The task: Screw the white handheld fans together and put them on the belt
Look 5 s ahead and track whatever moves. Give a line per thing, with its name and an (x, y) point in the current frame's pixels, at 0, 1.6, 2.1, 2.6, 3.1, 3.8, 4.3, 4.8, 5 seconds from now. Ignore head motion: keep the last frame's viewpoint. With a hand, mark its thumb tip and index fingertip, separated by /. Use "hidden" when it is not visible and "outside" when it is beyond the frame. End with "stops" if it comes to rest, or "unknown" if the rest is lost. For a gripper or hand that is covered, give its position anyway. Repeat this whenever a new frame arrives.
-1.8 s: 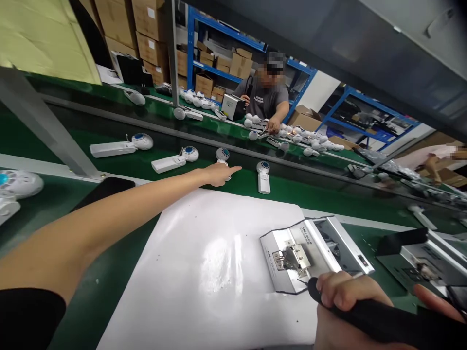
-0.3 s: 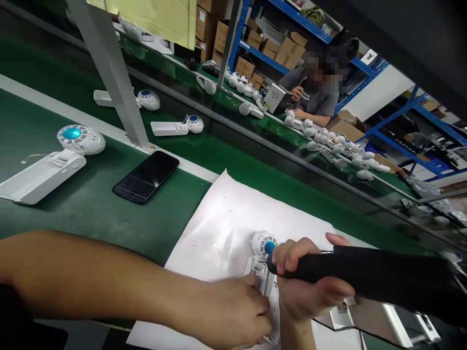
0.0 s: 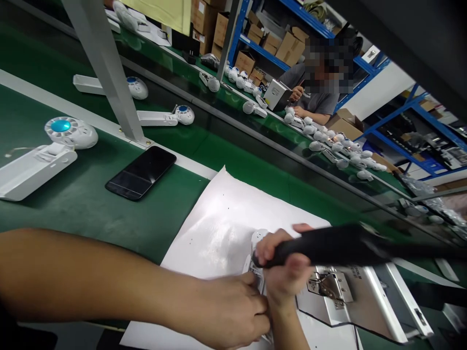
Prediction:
black electric screwdriver: (332, 247) (451, 341) (379, 308) (340, 259) (342, 256) (394, 308) (364, 274) (461, 349) (438, 325)
left hand: (259, 342)/(254, 327) (259, 338)/(254, 332) (257, 337)/(252, 331) (255, 336)/(252, 329) (253, 337)/(247, 328) stops
right hand: (309, 262)/(298, 233) outside outside/(395, 276) (339, 274)/(314, 234) (323, 274)/(314, 234) outside/(387, 278) (338, 276)/(326, 252) outside/(460, 313) outside/(452, 302)

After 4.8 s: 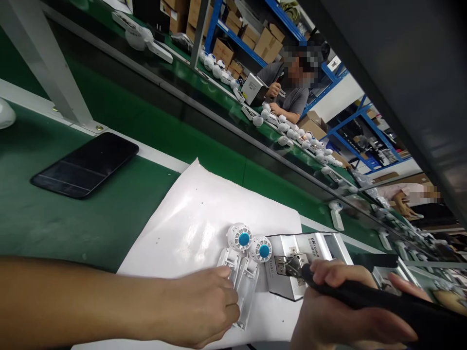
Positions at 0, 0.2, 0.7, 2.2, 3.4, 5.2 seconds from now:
black electric screwdriver: (379, 301) (367, 285) (321, 262) (342, 279) hidden (409, 323)
white handheld fan: (232, 258) (225, 257) (204, 256) (228, 255) (252, 215) (86, 59)
white handheld fan: (251, 272) (251, 272) (251, 272) (251, 272) (251, 272) (260, 160)
left hand: (228, 325)/(217, 325) (230, 327)/(220, 324) (229, 331)/(225, 322) (231, 326)/(221, 323) (190, 227)/(224, 221) (231, 175)/(231, 169)
right hand: (412, 341)/(381, 274) (417, 315)/(376, 266) (335, 280)/(306, 236) (366, 302)/(330, 252) unknown

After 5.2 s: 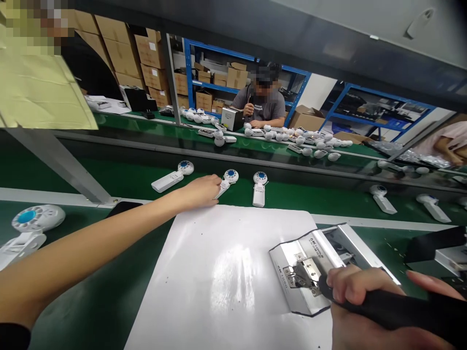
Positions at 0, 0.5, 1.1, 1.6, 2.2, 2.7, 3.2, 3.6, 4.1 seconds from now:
black electric screwdriver: (390, 309) (374, 282) (295, 275) (264, 253) (322, 283) (339, 284) (290, 258) (287, 255) (365, 340)
white handheld fan: (225, 183) (91, 186) stops
white handheld fan: (259, 188) (252, 186) (238, 284) (236, 284) (238, 284) (238, 284) (238, 284) (237, 284) (217, 194)
left hand: (224, 199)/(223, 193) (259, 208)/(259, 202) outside/(239, 349) outside outside outside outside outside/(239, 349) (223, 221)/(221, 217)
right hand: outside/(417, 276) (342, 272)/(348, 249) (333, 310)/(293, 248) (244, 272)/(251, 243) (306, 305)/(300, 252) (362, 303)/(330, 250) (275, 264)/(274, 244) (270, 258)/(270, 246) outside/(390, 315)

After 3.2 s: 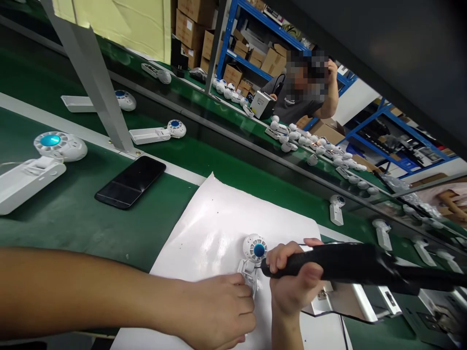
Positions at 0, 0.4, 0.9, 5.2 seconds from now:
black electric screwdriver: (336, 263) (325, 259) outside (314, 265)
white handheld fan: (250, 268) (252, 269) (247, 179) (45, 59)
white handheld fan: (336, 209) (336, 209) (336, 209) (252, 279)
left hand: (245, 343)/(242, 327) (246, 340)/(241, 324) (241, 205)/(239, 201) outside
right hand: (323, 265)/(310, 245) (309, 257)/(302, 245) outside/(434, 342) (308, 283)/(292, 247)

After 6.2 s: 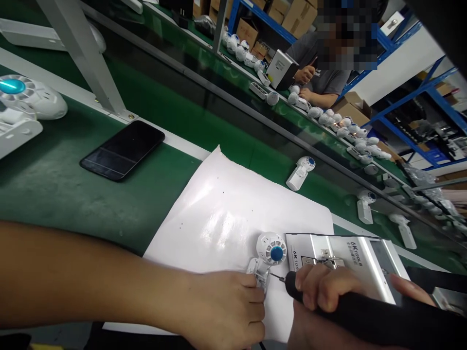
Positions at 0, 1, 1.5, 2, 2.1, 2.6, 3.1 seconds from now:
black electric screwdriver: (399, 324) (367, 329) (431, 349) outside outside (394, 325) (362, 286)
white handheld fan: (261, 269) (244, 236) (228, 136) (209, 124) stops
white handheld fan: (301, 172) (301, 172) (301, 172) (264, 146) (267, 155) (255, 266) (254, 265)
left hand: (252, 348)/(249, 331) (243, 282)/(231, 274) (214, 147)/(213, 138) (258, 164)/(255, 162) (266, 176)/(261, 177) (239, 345)/(239, 332) (242, 345)/(242, 330)

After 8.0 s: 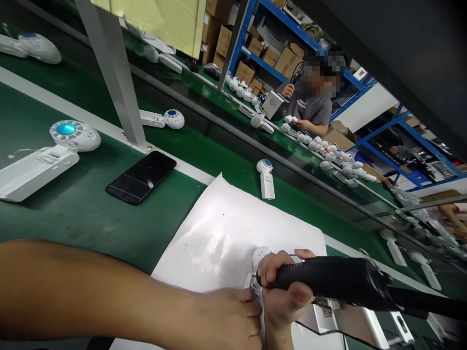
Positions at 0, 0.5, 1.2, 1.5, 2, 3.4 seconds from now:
black electric screwdriver: (332, 278) (421, 330) (367, 335) (323, 273) (310, 256) (329, 264)
white handheld fan: (268, 264) (276, 248) (273, 242) stops
white handheld fan: (266, 179) (266, 179) (259, 221) (241, 262) stops
right hand: (309, 288)/(297, 254) (439, 341)/(426, 303) outside/(342, 344) (343, 309)/(307, 240) (273, 255)/(276, 235) (305, 262)/(300, 243)

